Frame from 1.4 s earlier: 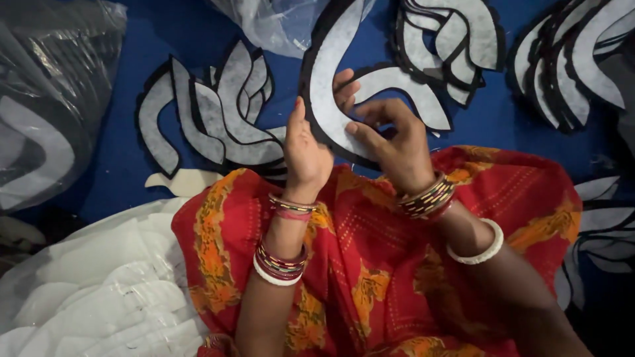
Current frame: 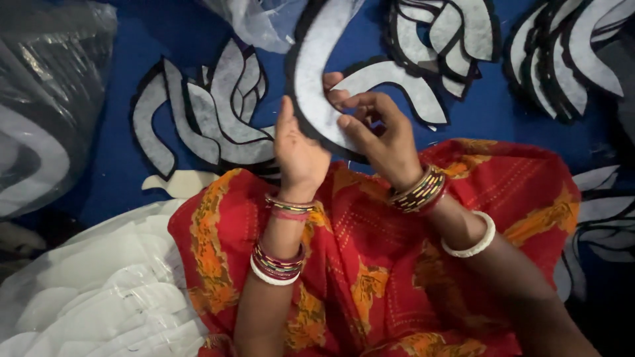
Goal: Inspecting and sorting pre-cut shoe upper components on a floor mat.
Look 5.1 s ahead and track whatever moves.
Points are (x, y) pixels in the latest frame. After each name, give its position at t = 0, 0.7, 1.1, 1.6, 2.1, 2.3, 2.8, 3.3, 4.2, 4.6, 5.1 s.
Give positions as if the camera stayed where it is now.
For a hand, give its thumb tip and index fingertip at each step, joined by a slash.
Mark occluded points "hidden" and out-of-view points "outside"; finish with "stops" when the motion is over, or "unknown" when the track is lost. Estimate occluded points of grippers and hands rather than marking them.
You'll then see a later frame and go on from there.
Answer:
curved black shoe piece with grey lining: (310, 84) (240, 89) (246, 94) (400, 100) (426, 140) (418, 145) (408, 137) (393, 131) (362, 120) stops
left hand: (282, 97)/(324, 75) (232, 103)/(253, 104) (233, 109)/(255, 86) (338, 148)/(365, 115) (392, 207)/(413, 165) (394, 205)/(416, 166) (399, 189)/(411, 149) (391, 180)/(401, 137) (371, 159)/(332, 99) (368, 163)/(338, 101) (360, 160)/(343, 97)
right hand: (343, 122)/(348, 108) (343, 160)/(341, 147) (344, 148)/(343, 146) (407, 103)/(398, 68) (485, 109)/(420, 61) (482, 108)/(422, 66) (458, 93)/(420, 75) (417, 88)/(403, 77) (378, 132)/(371, 115) stops

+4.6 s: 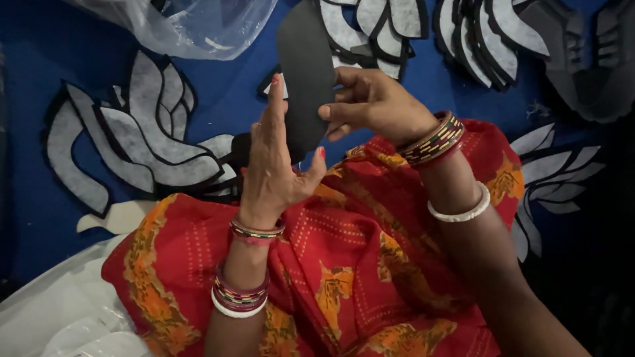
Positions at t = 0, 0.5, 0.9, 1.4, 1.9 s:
curved black shoe piece with grey lining: (306, 99) (306, 98) (309, 90) (312, 81) (313, 83)
left hand: (319, 146)/(275, 85) (311, 144)/(280, 80) (315, 144)/(301, 81) (316, 144)/(325, 91) (315, 139)/(326, 87)
right hand: (325, 111)/(311, 88) (325, 110)/(312, 92) (349, 94)/(326, 93) (344, 94)/(322, 97) (339, 79)/(322, 90)

